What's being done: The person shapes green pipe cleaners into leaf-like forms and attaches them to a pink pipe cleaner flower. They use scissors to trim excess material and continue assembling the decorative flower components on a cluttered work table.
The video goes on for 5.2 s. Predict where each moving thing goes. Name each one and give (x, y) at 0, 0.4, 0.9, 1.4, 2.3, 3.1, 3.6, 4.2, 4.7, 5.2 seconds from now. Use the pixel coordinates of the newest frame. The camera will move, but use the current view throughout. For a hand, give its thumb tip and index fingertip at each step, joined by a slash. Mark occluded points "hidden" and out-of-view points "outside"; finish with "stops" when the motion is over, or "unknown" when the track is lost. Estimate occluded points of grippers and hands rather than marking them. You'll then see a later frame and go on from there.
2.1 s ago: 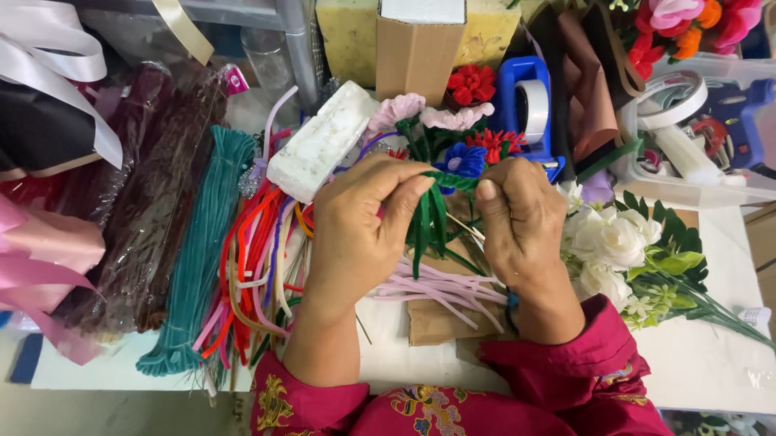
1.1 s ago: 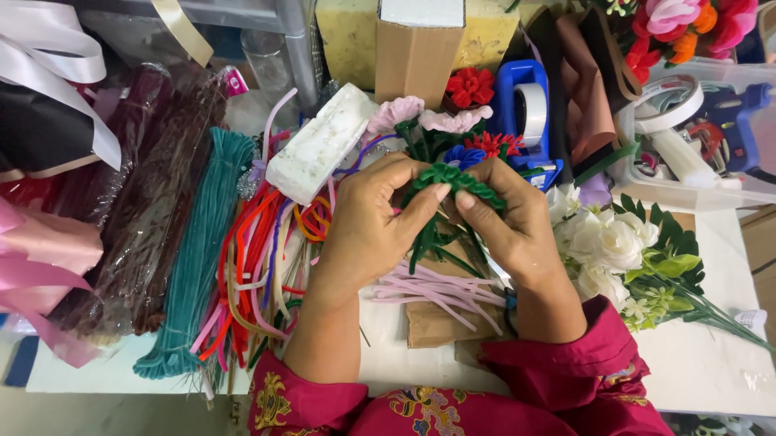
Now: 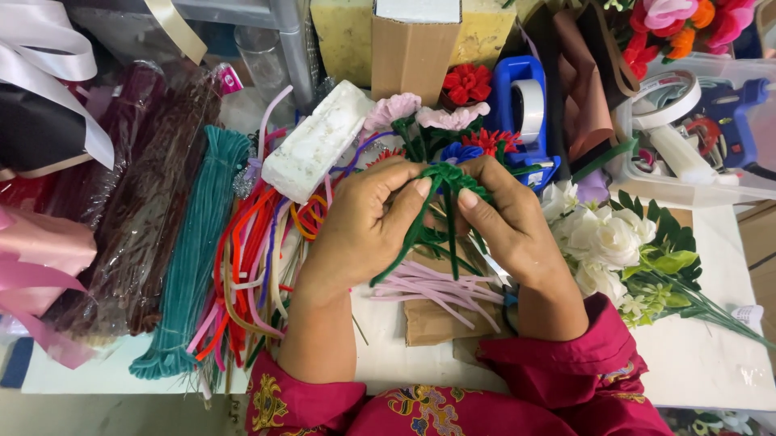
left hand: (424, 182)/(437, 189) (440, 187)/(450, 166) (438, 190)/(438, 182) (439, 189)/(445, 167) (426, 205)/(444, 166) (454, 176)/(457, 156) (458, 179)/(459, 177) (452, 163)/(456, 186) (436, 156)/(436, 171) (445, 160)/(441, 171)
right hand: (459, 195)/(441, 197) (451, 198)/(453, 218) (450, 199)/(460, 217) (445, 197)/(451, 196) (444, 205)/(440, 204) (469, 187)/(459, 205) (476, 190)/(464, 216) (463, 191)/(451, 218) (469, 186)/(447, 197) (463, 189)/(452, 216)

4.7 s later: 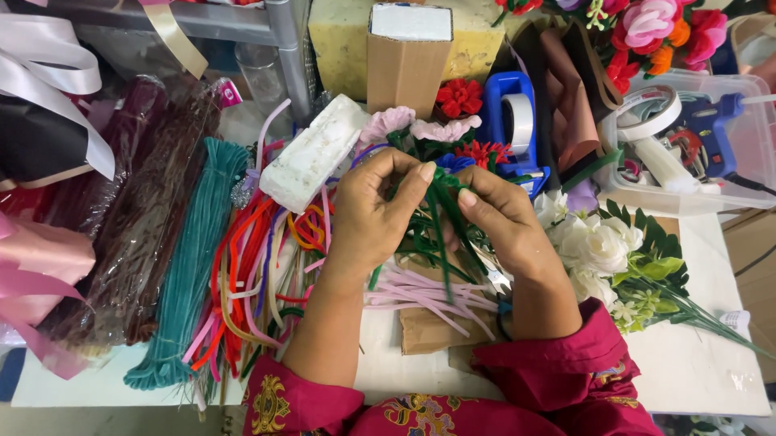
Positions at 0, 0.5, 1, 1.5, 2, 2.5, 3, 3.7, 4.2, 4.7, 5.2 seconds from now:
green pipe cleaner leaf: (443, 188) (441, 191) (444, 185) (451, 177) (452, 171) (452, 173) (459, 165) (423, 176) (417, 154) stops
left hand: (429, 166)/(429, 181) (437, 170)/(434, 181) (443, 163)/(442, 170) (447, 171)/(462, 177) (457, 166)/(467, 160) (452, 166)/(464, 154) (461, 181)/(473, 170) (439, 151)/(464, 168) (438, 155)/(460, 167) (438, 155)/(456, 165) (453, 154)/(475, 161)
right hand: (461, 195)/(440, 206) (455, 198)/(446, 224) (439, 199)/(434, 226) (449, 190)/(441, 218) (447, 193)/(426, 202) (447, 192)/(431, 207) (460, 183)/(440, 194) (432, 209)/(426, 233) (440, 198)/(424, 211) (441, 201)/(426, 207) (445, 188)/(450, 207)

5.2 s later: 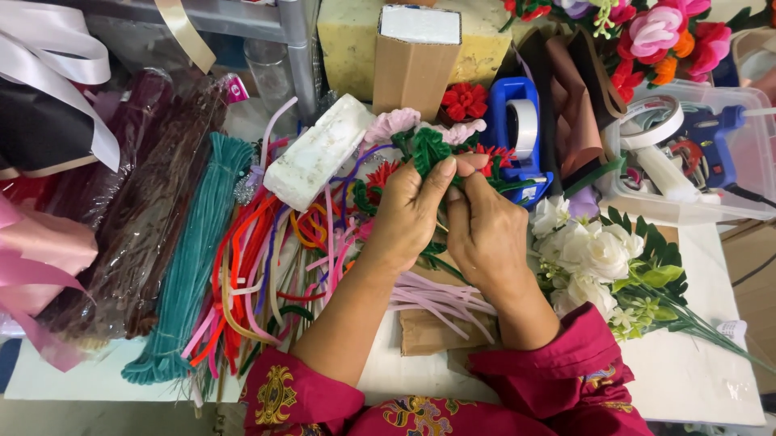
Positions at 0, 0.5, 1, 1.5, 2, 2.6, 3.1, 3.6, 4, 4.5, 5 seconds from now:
green pipe cleaner leaf: (427, 151) (430, 152) (431, 152) (426, 153) (419, 150) (427, 152) (460, 145) (460, 144) (461, 144) (457, 145) (496, 184)
left hand: (462, 155)/(483, 163) (462, 159)/(480, 165) (459, 157)/(478, 163) (454, 152)/(472, 164) (445, 150)/(463, 163) (452, 154)/(468, 165) (472, 197)/(470, 162) (467, 187)/(458, 172) (466, 183)/(475, 182) (468, 172)/(467, 183) (492, 215)/(488, 223)
right hand: (452, 189)/(456, 208) (455, 192)/(458, 195) (458, 191)/(451, 194) (461, 205)/(454, 208) (450, 194)/(434, 186) (439, 192)/(429, 214) (461, 177)/(445, 186) (457, 179)/(441, 189) (457, 178)/(444, 194) (453, 197)/(441, 204) (521, 189)/(477, 149)

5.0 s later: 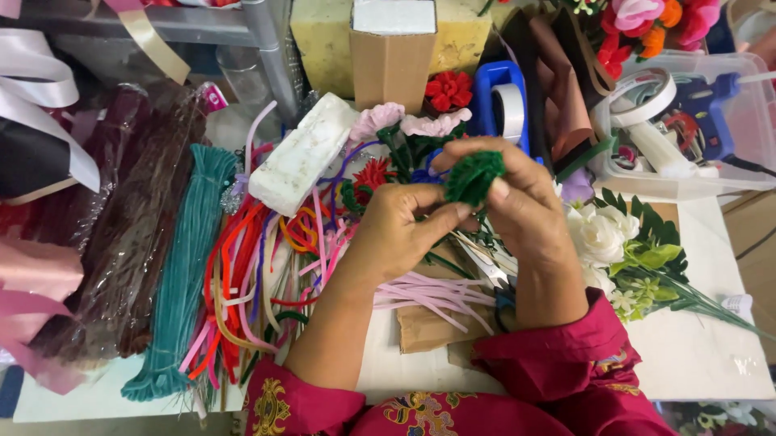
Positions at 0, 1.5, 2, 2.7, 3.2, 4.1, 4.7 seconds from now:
green pipe cleaner leaf: (473, 179) (482, 201) (481, 202) (466, 176) (462, 148) (426, 260) (410, 283)
left hand: (472, 211)/(469, 219) (480, 229)/(477, 246) (479, 228)/(475, 245) (468, 205)/(473, 211) (466, 185)/(478, 178) (456, 287)/(449, 307) (452, 327)/(444, 360)
right hand: (496, 184)/(452, 144) (515, 177)/(490, 174) (513, 174)/(494, 175) (569, 142)/(533, 117) (594, 53)/(569, 32) (443, 295)/(435, 315) (430, 296)/(422, 312)

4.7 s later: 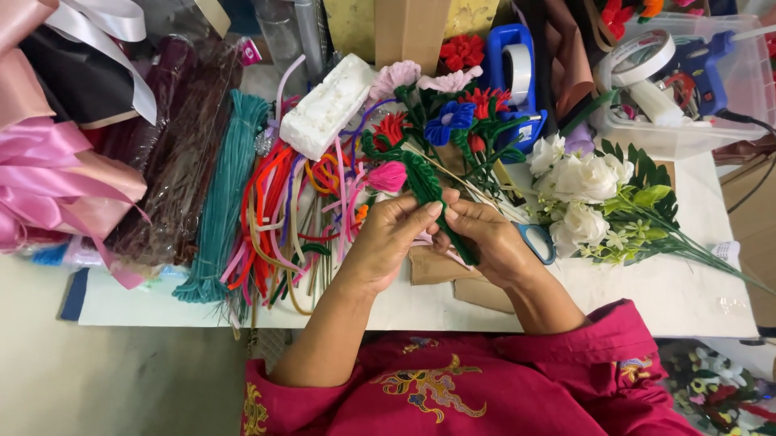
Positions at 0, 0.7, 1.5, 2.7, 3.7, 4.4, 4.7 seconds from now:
green pipe cleaner leaf: (424, 184) (425, 185) (471, 224) (466, 220) (461, 221) (466, 225) (467, 227)
left hand: (459, 200)/(452, 231) (443, 216)/(444, 215) (466, 249)/(460, 268) (457, 247)/(455, 257) (454, 244)/(447, 258) (456, 249)/(444, 266) (461, 253)/(452, 273)
right hand: (441, 209)/(433, 223) (439, 219)/(428, 231) (467, 233)/(438, 231) (472, 207)/(443, 222) (468, 222)/(459, 216) (461, 213)/(436, 202) (470, 213)/(439, 190)

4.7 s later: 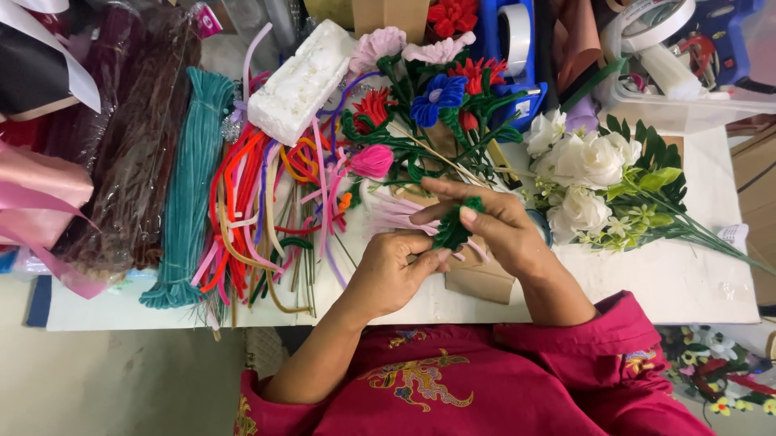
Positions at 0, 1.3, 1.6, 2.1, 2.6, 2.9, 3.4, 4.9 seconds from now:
green pipe cleaner leaf: (456, 225) (453, 251) (447, 247) (440, 245) (444, 251) (445, 248) (440, 246) (436, 235)
left hand: (450, 252)/(441, 273) (429, 214)/(439, 215) (427, 215)/(442, 207) (414, 217)/(439, 202) (437, 270)/(451, 215) (437, 255)/(451, 212) (422, 216)/(446, 215) (418, 212)/(434, 205)
right hand: (458, 213)/(424, 185) (533, 254)/(452, 246) (470, 268)/(445, 280) (514, 215)/(439, 266) (451, 266)/(431, 279) (456, 268)/(439, 278) (450, 268)/(444, 288) (474, 263)/(455, 276)

